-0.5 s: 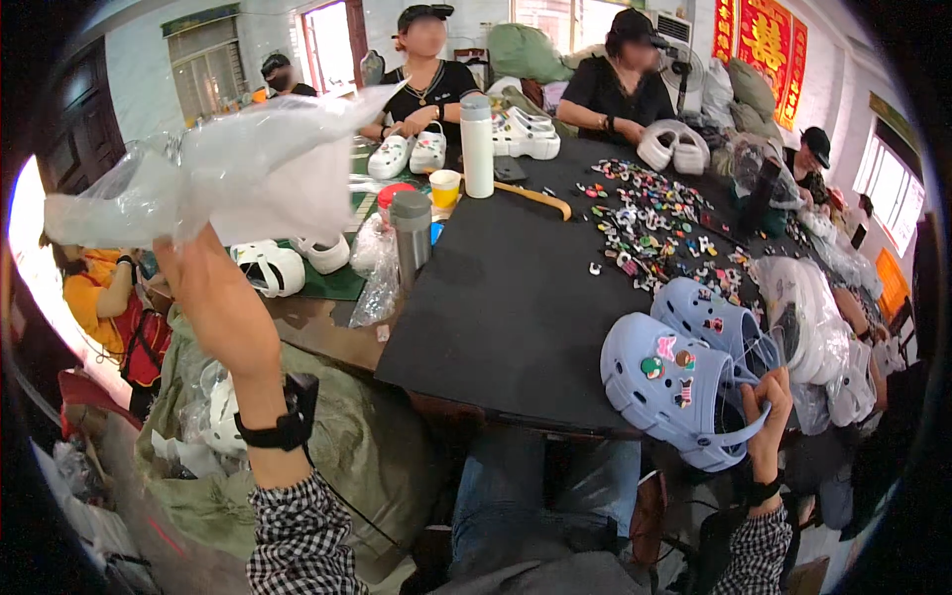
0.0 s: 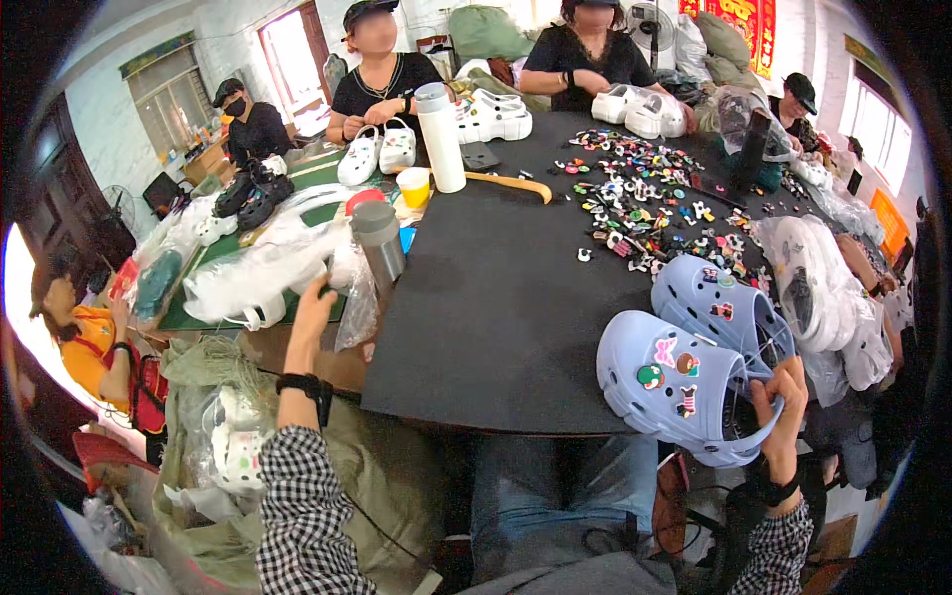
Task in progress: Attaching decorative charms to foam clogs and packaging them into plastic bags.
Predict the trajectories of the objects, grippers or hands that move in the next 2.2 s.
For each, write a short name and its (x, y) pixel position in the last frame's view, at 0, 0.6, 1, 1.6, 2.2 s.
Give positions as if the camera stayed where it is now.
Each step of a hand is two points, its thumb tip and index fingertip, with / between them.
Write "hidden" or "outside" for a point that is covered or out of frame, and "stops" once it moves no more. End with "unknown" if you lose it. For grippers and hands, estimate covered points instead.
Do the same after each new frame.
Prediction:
clear plastic bag: (260, 275) (270, 311) stops
pair of light blue foam clogs with charms: (696, 361) (650, 359) (559, 358) (583, 363) (580, 361)
left hand: (321, 295)/(318, 275) (402, 378)/(410, 356) (495, 437)/(458, 364) (492, 403)/(483, 349) (574, 416)/(548, 355)
right hand: (754, 383)/(773, 395) (712, 372)/(731, 392) (552, 446)/(565, 436) (552, 472)/(560, 418) (646, 405)/(679, 339)

